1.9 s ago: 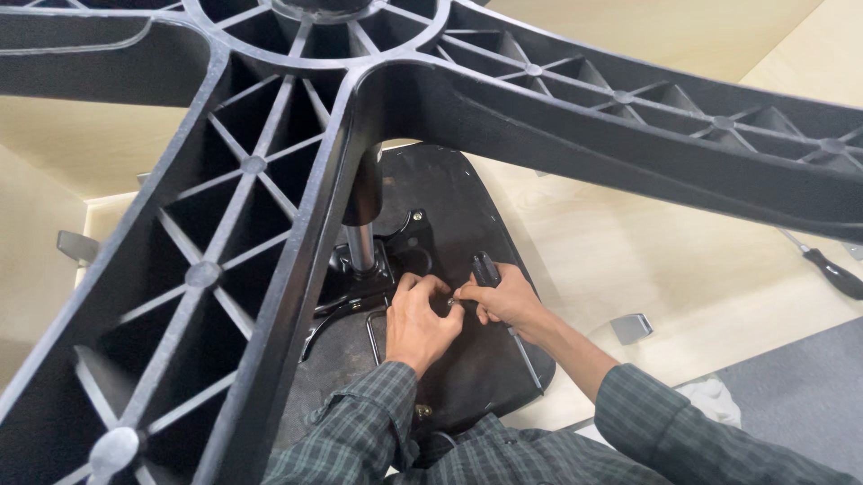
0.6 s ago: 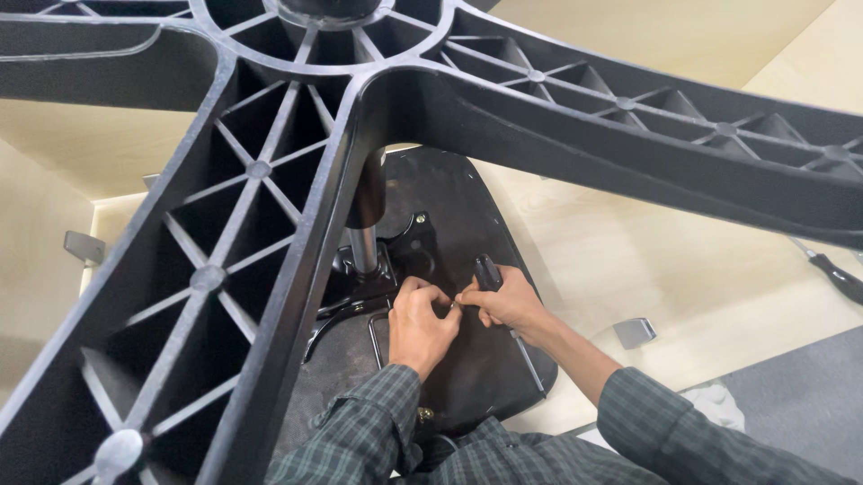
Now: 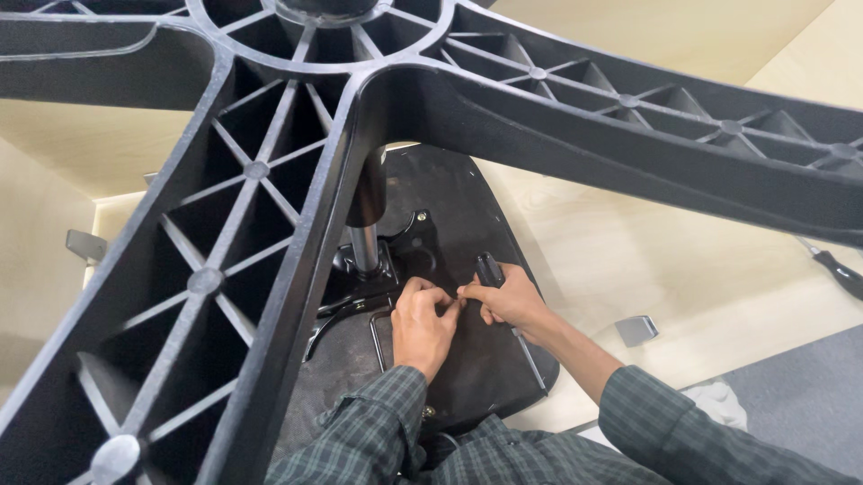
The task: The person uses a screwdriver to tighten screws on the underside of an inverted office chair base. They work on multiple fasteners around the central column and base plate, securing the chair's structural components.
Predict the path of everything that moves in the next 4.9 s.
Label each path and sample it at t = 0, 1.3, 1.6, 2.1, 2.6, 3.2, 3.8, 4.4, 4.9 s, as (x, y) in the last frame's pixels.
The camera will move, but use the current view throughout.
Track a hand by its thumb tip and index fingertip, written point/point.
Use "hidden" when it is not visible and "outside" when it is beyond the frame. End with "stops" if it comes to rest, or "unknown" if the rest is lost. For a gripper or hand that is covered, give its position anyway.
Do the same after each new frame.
left hand: (461, 300)/(447, 307) (459, 300)/(449, 299) (454, 305)/(453, 299) (458, 301)/(450, 283) (456, 304)/(451, 281) (457, 300)/(448, 302) (456, 309)/(451, 276) (463, 301)/(449, 299) (461, 300)/(447, 309)

